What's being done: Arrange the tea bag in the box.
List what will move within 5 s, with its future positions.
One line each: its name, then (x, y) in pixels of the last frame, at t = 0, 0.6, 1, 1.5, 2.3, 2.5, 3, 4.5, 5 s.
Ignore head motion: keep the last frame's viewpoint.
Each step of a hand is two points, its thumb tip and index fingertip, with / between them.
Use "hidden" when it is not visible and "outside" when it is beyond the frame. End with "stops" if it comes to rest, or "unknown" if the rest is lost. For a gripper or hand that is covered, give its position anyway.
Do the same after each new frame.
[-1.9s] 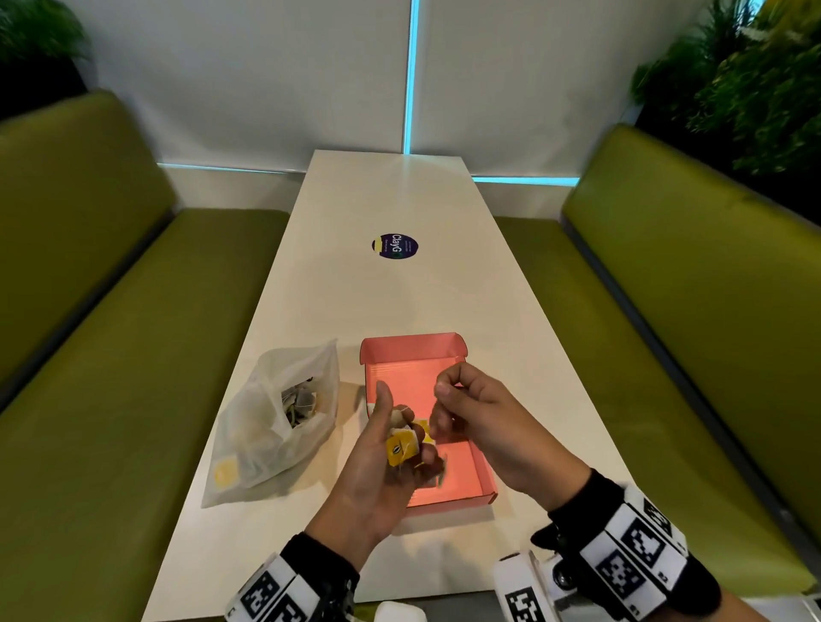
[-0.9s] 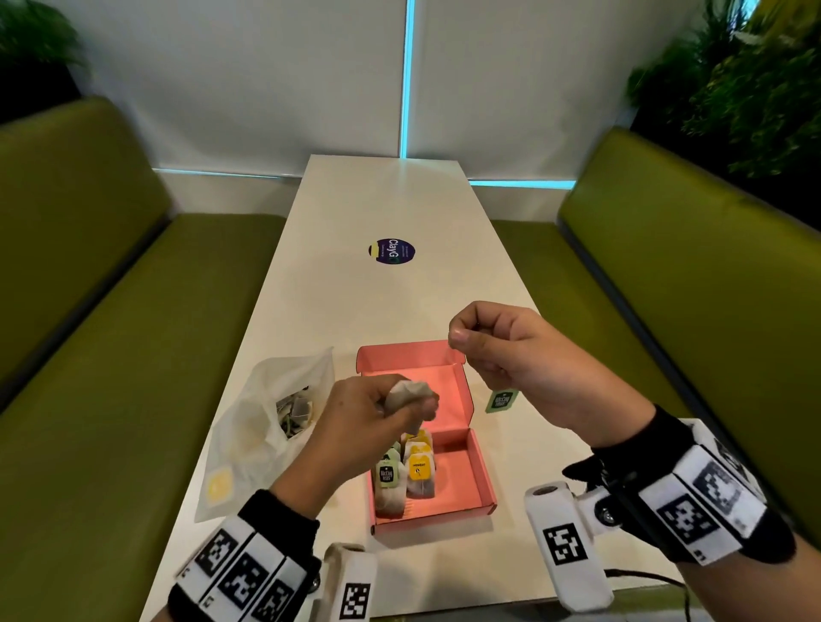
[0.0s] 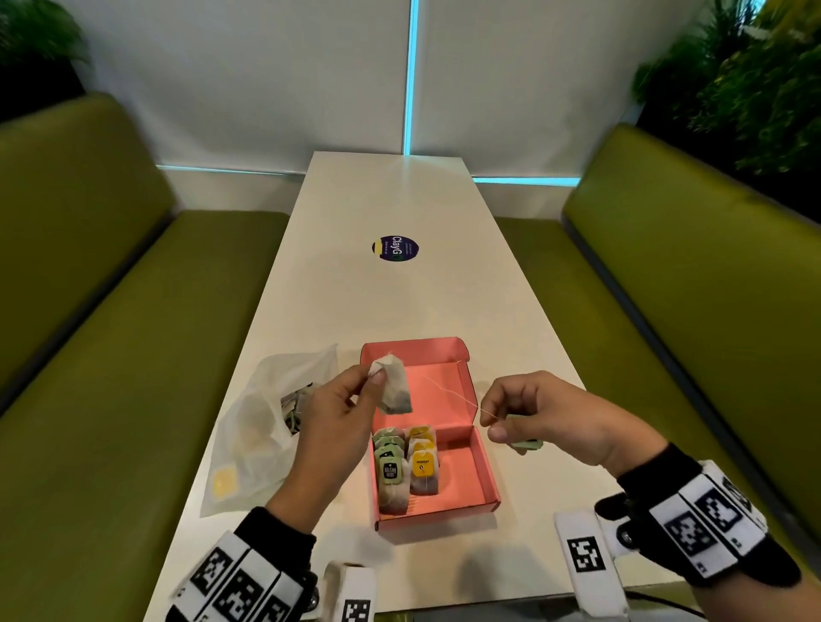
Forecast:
tea bag with green tag: (391, 385) (404, 381) (397, 373) (416, 375) (401, 385) (393, 381) (415, 395) (431, 442) (429, 435)
left hand: (376, 368)/(396, 369) (389, 365)/(401, 380) (377, 358)/(391, 371) (401, 362)/(410, 372) (385, 364)/(394, 376) (379, 364)/(385, 374) (401, 377)/(411, 394) (420, 414)/(431, 432) (424, 411)/(437, 422)
right hand: (485, 439)/(486, 426) (435, 475)/(438, 475) (435, 495)/(425, 481) (409, 412)/(410, 416) (438, 439)/(450, 427) (458, 465)/(446, 459) (438, 456)/(432, 453) (437, 422)/(433, 414) (433, 422)/(433, 417)

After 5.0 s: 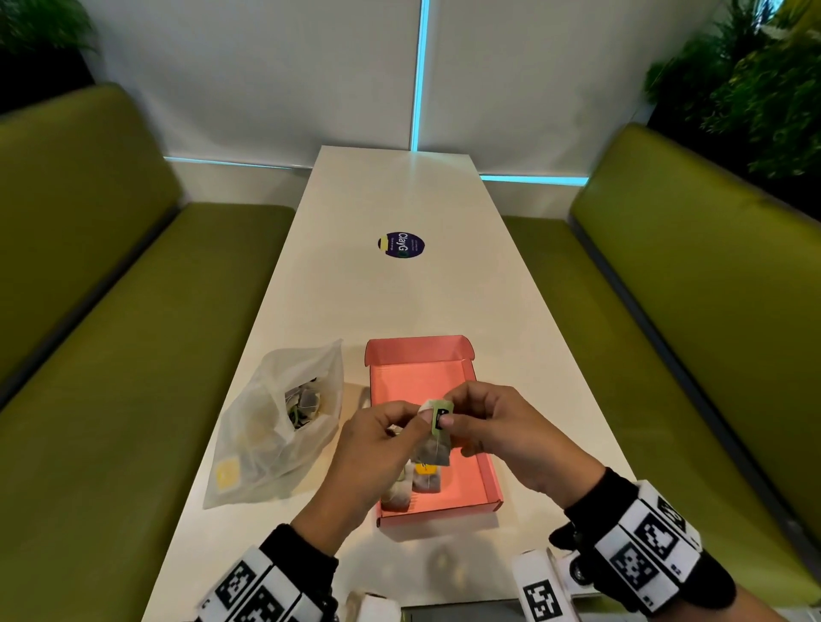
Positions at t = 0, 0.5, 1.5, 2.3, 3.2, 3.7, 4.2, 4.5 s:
tea bag with green tag: (434, 433) (445, 414) (436, 437) (393, 487) (396, 479) (402, 497) stops
tea bag with yellow tag: hidden hidden hidden hidden hidden (373, 486) (409, 445) (413, 437)
left hand: (430, 409)/(443, 420) (439, 425)/(438, 427) (427, 437)/(431, 442) (393, 504)/(376, 485) (395, 504)/(381, 489) (346, 417)/(387, 427) (404, 447)/(420, 436) (406, 433)/(422, 435)
right hand: (438, 420)/(438, 415) (443, 405)/(445, 403) (430, 430)/(435, 425) (411, 484)/(402, 465) (408, 477)/(418, 471) (377, 507)/(374, 458) (421, 442)/(419, 441) (399, 465)/(431, 444)

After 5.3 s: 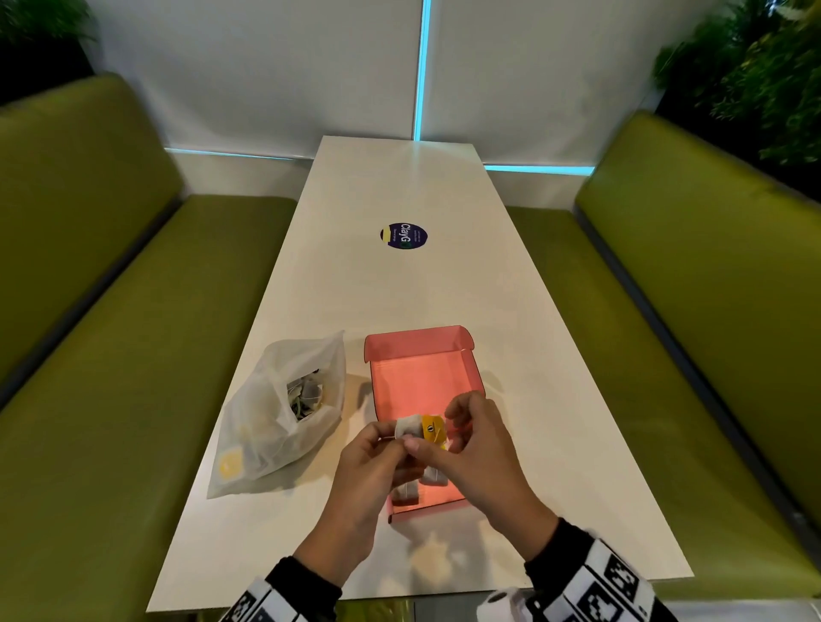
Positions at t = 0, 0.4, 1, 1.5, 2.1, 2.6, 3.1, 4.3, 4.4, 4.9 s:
tea bag with yellow tag: (421, 430) (419, 428) (419, 433) (423, 435) (432, 433) (434, 430) (436, 424) (434, 440) (434, 443) (429, 431)
left hand: (409, 441)/(418, 429) (408, 448)/(416, 435) (412, 450)/(422, 435) (418, 447)/(425, 433) (423, 453)/(425, 448) (424, 435)/(417, 434) (426, 441)/(434, 443) (422, 446)/(430, 430) (423, 452)/(436, 436) (429, 458)/(420, 420)
right hand: (407, 440)/(443, 420) (432, 425)/(431, 427) (435, 412)/(420, 405) (431, 424)/(426, 402) (430, 446)/(431, 407) (432, 453)/(428, 429) (435, 442)/(438, 428) (442, 437)/(449, 418) (450, 436)/(454, 422) (455, 423)/(458, 411)

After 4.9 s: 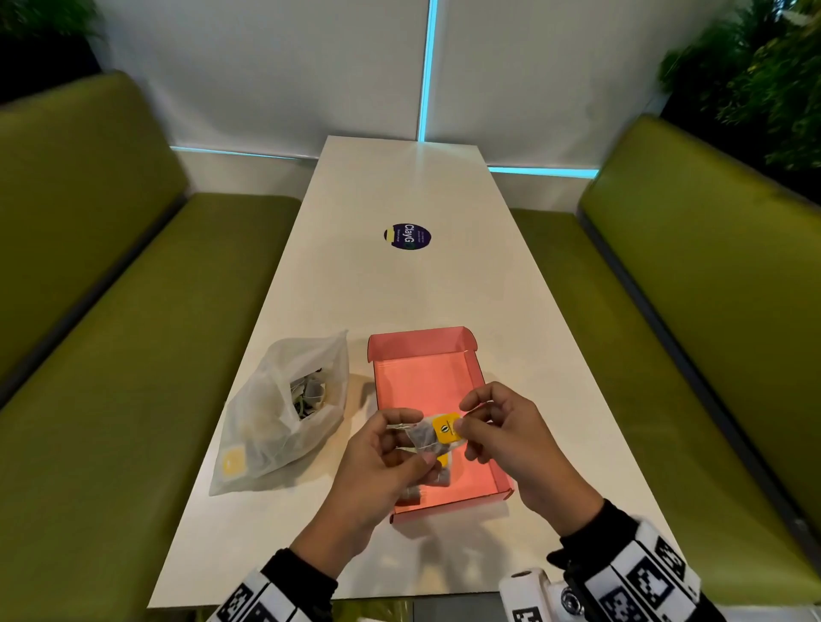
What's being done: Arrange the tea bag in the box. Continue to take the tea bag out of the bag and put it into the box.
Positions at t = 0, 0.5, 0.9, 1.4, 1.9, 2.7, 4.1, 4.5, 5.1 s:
tea bag with yellow tag: (432, 432) (436, 446) (434, 446) (452, 486) (437, 475) stops
translucent white plastic bag: (281, 413) (281, 413) (281, 413) (281, 413) (281, 413) (281, 413) (262, 461) (267, 465) (259, 483)
left hand: (432, 459)/(423, 421) (434, 472)/(428, 430) (425, 456)/(422, 433) (408, 483)/(387, 463) (402, 495)/(378, 447) (406, 491)/(383, 443) (212, 509)/(238, 441) (204, 514)/(253, 431) (208, 514)/(225, 431)
right hand: (458, 424)/(462, 412) (456, 443)/(453, 424) (439, 452)/(440, 433) (456, 478)/(455, 472) (445, 455)/(441, 433) (436, 491)/(437, 468) (296, 473)/(283, 452) (223, 514)/(236, 454) (247, 483)/(235, 473)

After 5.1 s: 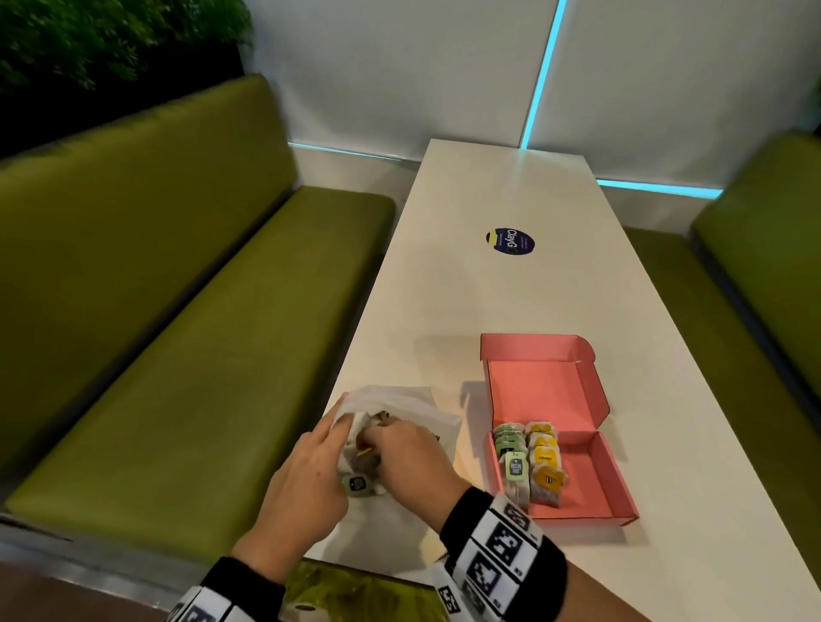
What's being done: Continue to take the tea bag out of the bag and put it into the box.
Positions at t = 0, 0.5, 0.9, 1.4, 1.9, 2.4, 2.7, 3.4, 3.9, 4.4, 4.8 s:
translucent white plastic bag: (382, 455) (383, 460) (390, 454) (425, 448) stops
bunch of tea bags: (369, 442) (391, 431) (457, 394) (576, 374) (565, 429) (562, 442) (555, 445) (518, 451) (504, 520) (511, 529) (510, 511)
tea bag with yellow tag: hidden (401, 424) (461, 422) (559, 420) (698, 417) (684, 440) (672, 440) (709, 393) (592, 490) (584, 485) (607, 485)
left hand: (334, 474)/(355, 400) (339, 468)/(358, 397) (375, 475)/(395, 408) (468, 444)/(463, 429) (519, 373)/(574, 371) (517, 383)/(583, 395) (508, 383)/(568, 407) (473, 392)/(535, 416) (518, 493)/(518, 497) (524, 507)/(519, 513) (520, 485)/(516, 492)
right hand: (369, 454)/(356, 441) (407, 439)/(380, 420) (454, 399)/(450, 366) (582, 376)/(556, 337) (554, 436)/(554, 402) (594, 445)/(566, 395) (578, 441)/(581, 426) (625, 393)/(640, 392) (564, 489)/(551, 479) (546, 479)/(550, 470) (560, 466)/(571, 458)

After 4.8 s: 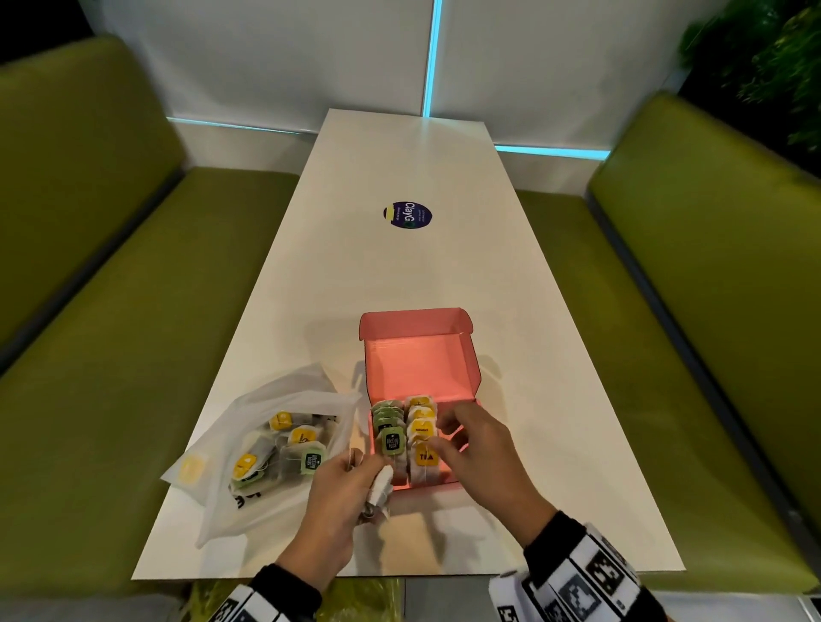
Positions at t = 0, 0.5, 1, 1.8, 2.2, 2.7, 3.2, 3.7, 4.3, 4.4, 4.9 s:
bunch of tea bags: (377, 491) (381, 455) (387, 461) (380, 443) (395, 436) (409, 434) (405, 433) (388, 443) (401, 442) (397, 446) (391, 447)
tea bag with yellow tag: hidden (394, 433) (428, 404) (425, 443) (453, 439) (431, 475) (426, 467) (427, 460) stops
tea bag with green tag: hidden hidden hidden hidden hidden hidden hidden hidden (419, 421) (425, 417) (443, 401)
left hand: (389, 464)/(383, 472) (374, 402)/(404, 419) (419, 402)/(418, 435) (415, 440)/(406, 453) (406, 437)/(414, 414) (424, 431)/(414, 421) (429, 426)/(417, 413) (392, 380)/(409, 416) (396, 379)/(427, 414) (418, 392)/(430, 419) (433, 424)/(426, 417)
right hand: (428, 438)/(435, 429) (403, 439)/(407, 413) (423, 426)/(427, 385) (436, 459)/(413, 416) (455, 459)/(450, 447) (440, 481)/(439, 474) (431, 466)/(434, 468) (428, 429)/(430, 412) (432, 402)/(432, 397) (438, 398)/(444, 389) (464, 381)/(461, 380)

